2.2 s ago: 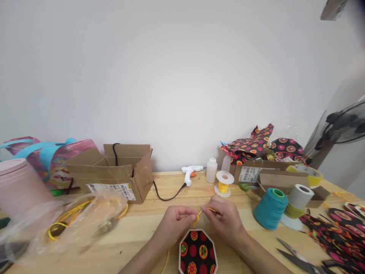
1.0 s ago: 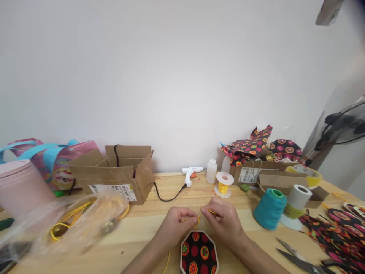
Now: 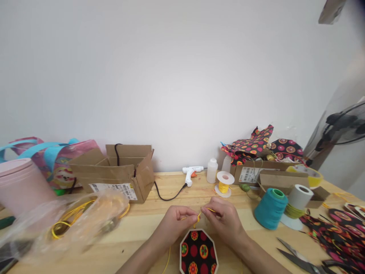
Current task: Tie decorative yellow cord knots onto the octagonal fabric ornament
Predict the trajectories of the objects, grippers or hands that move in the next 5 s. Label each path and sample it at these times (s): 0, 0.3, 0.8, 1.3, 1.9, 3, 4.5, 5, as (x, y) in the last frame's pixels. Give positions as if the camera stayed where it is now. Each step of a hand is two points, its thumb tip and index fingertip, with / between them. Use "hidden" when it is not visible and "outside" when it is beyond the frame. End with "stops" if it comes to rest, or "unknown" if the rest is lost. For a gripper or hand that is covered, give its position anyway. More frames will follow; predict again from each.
octagonal patterned fabric ornament: (198, 253) (198, 254) (198, 252) (203, 249) (205, 248) (205, 248) (207, 253) (207, 253)
left hand: (199, 216)/(199, 219) (200, 215)/(200, 219) (197, 210)/(195, 217) (200, 213)/(196, 225) (196, 210)/(197, 211) (201, 217)/(196, 206) (198, 217)/(199, 217) (197, 216)/(202, 213)
right hand: (204, 208)/(203, 216) (205, 207)/(205, 215) (208, 204)/(202, 210) (199, 221)/(193, 212) (202, 217)/(201, 218) (201, 215)/(202, 220) (202, 218)/(201, 217) (201, 217)/(198, 218)

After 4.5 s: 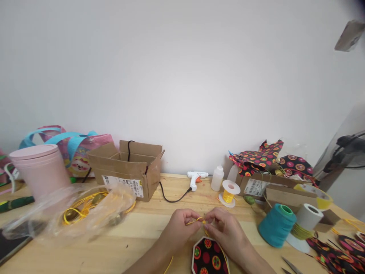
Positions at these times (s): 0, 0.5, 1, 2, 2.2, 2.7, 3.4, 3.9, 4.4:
left hand: (203, 221)/(204, 222) (202, 221)/(206, 219) (203, 220)/(202, 223) (202, 214)/(203, 222) (202, 214)/(204, 221) (200, 217)/(202, 222) (204, 219)/(204, 226) (203, 218)/(204, 230) (203, 217)/(200, 232)
right hand: (206, 224)/(205, 223) (206, 223)/(202, 223) (211, 214)/(209, 217) (216, 204)/(216, 210) (215, 206)/(215, 213) (213, 209)/(213, 214) (215, 206)/(212, 209) (206, 220)/(203, 215) (205, 225)/(201, 218)

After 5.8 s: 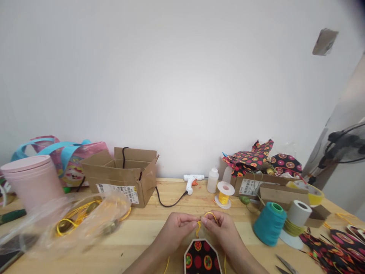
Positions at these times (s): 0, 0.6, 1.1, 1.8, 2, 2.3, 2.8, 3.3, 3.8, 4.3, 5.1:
octagonal patterned fabric ornament: (202, 260) (201, 261) (202, 263) (202, 263) (201, 266) (200, 265) (204, 262) (206, 258) (208, 260) (209, 256) (208, 260)
right hand: (201, 218)/(205, 225) (201, 218)/(204, 225) (201, 219)/(202, 225) (203, 219)/(201, 224) (203, 220)/(200, 222) (202, 222)/(199, 223) (205, 220)/(201, 223) (205, 217)/(200, 220) (205, 214)/(202, 216) (207, 214)/(204, 217) (211, 229)/(198, 214)

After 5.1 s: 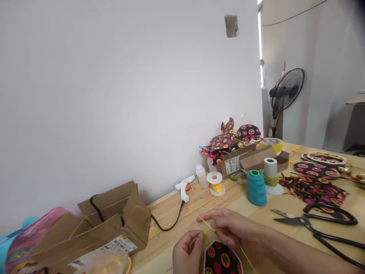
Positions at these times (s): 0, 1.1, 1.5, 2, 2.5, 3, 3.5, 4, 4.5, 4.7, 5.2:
octagonal patterned fabric ornament: (222, 261) (225, 264) (226, 268) (223, 273) (224, 268) (225, 265) (223, 266) (222, 271) stops
yellow cord: (206, 230) (203, 232) (202, 234) (206, 236) (208, 238) (208, 232) (204, 231) stops
left hand: (207, 232)/(207, 235) (205, 232)/(201, 227) (206, 232)/(198, 219) (205, 235)/(198, 221) (202, 235)/(198, 224) (205, 234)/(209, 233) (205, 232)/(208, 230) (206, 232)/(206, 232) (206, 232)/(207, 232) (204, 232)/(205, 233) (200, 228)/(204, 229)
right hand: (214, 229)/(198, 222) (212, 235)/(208, 235) (205, 233)/(202, 237) (207, 225)/(208, 232) (223, 256)/(225, 245) (212, 227)/(213, 231) (205, 219)/(210, 222) (207, 210)/(208, 216) (210, 204)/(211, 207) (210, 203)/(211, 206) (207, 211)/(210, 216)

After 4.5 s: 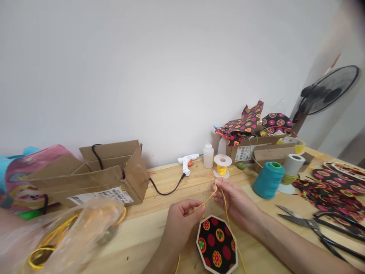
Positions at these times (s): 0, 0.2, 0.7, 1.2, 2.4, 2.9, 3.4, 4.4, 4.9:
left hand: (206, 206)/(205, 206) (204, 205)/(204, 206) (201, 201)/(203, 203) (203, 203)/(204, 204) (203, 204)/(207, 200) (205, 207)/(207, 199) (204, 206)/(206, 199) (203, 204)/(205, 202) (203, 204)/(205, 205)
right hand: (217, 181)/(217, 185) (217, 180)/(217, 184) (214, 187)/(215, 192) (218, 179)/(217, 180) (205, 202)/(204, 209) (206, 196)/(208, 206) (207, 195)/(207, 204) (207, 197)/(205, 204) (209, 197)/(206, 203)

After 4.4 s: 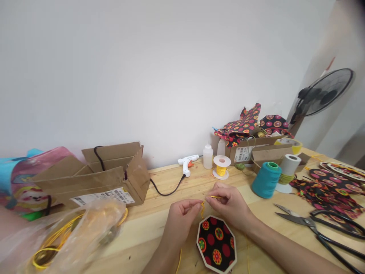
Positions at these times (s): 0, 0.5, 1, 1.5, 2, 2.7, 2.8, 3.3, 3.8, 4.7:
octagonal patterned fabric ornament: (216, 244) (217, 244) (218, 244) (218, 244) (222, 246) (221, 233) (224, 235) stops
left hand: (203, 204)/(205, 202) (204, 204)/(206, 205) (206, 206)/(207, 206) (204, 205)/(207, 204) (204, 205)/(207, 205) (201, 204)/(203, 207) (204, 205)/(206, 211) (202, 202)/(203, 204) (203, 205)/(199, 191) (204, 207)/(198, 193)
right hand: (207, 197)/(205, 203) (209, 197)/(206, 203) (210, 197)/(207, 204) (210, 196)/(207, 203) (210, 193)/(210, 199) (203, 210)/(195, 198) (205, 210)/(197, 202) (209, 207)/(206, 209) (206, 203)/(203, 210) (205, 205)/(203, 208)

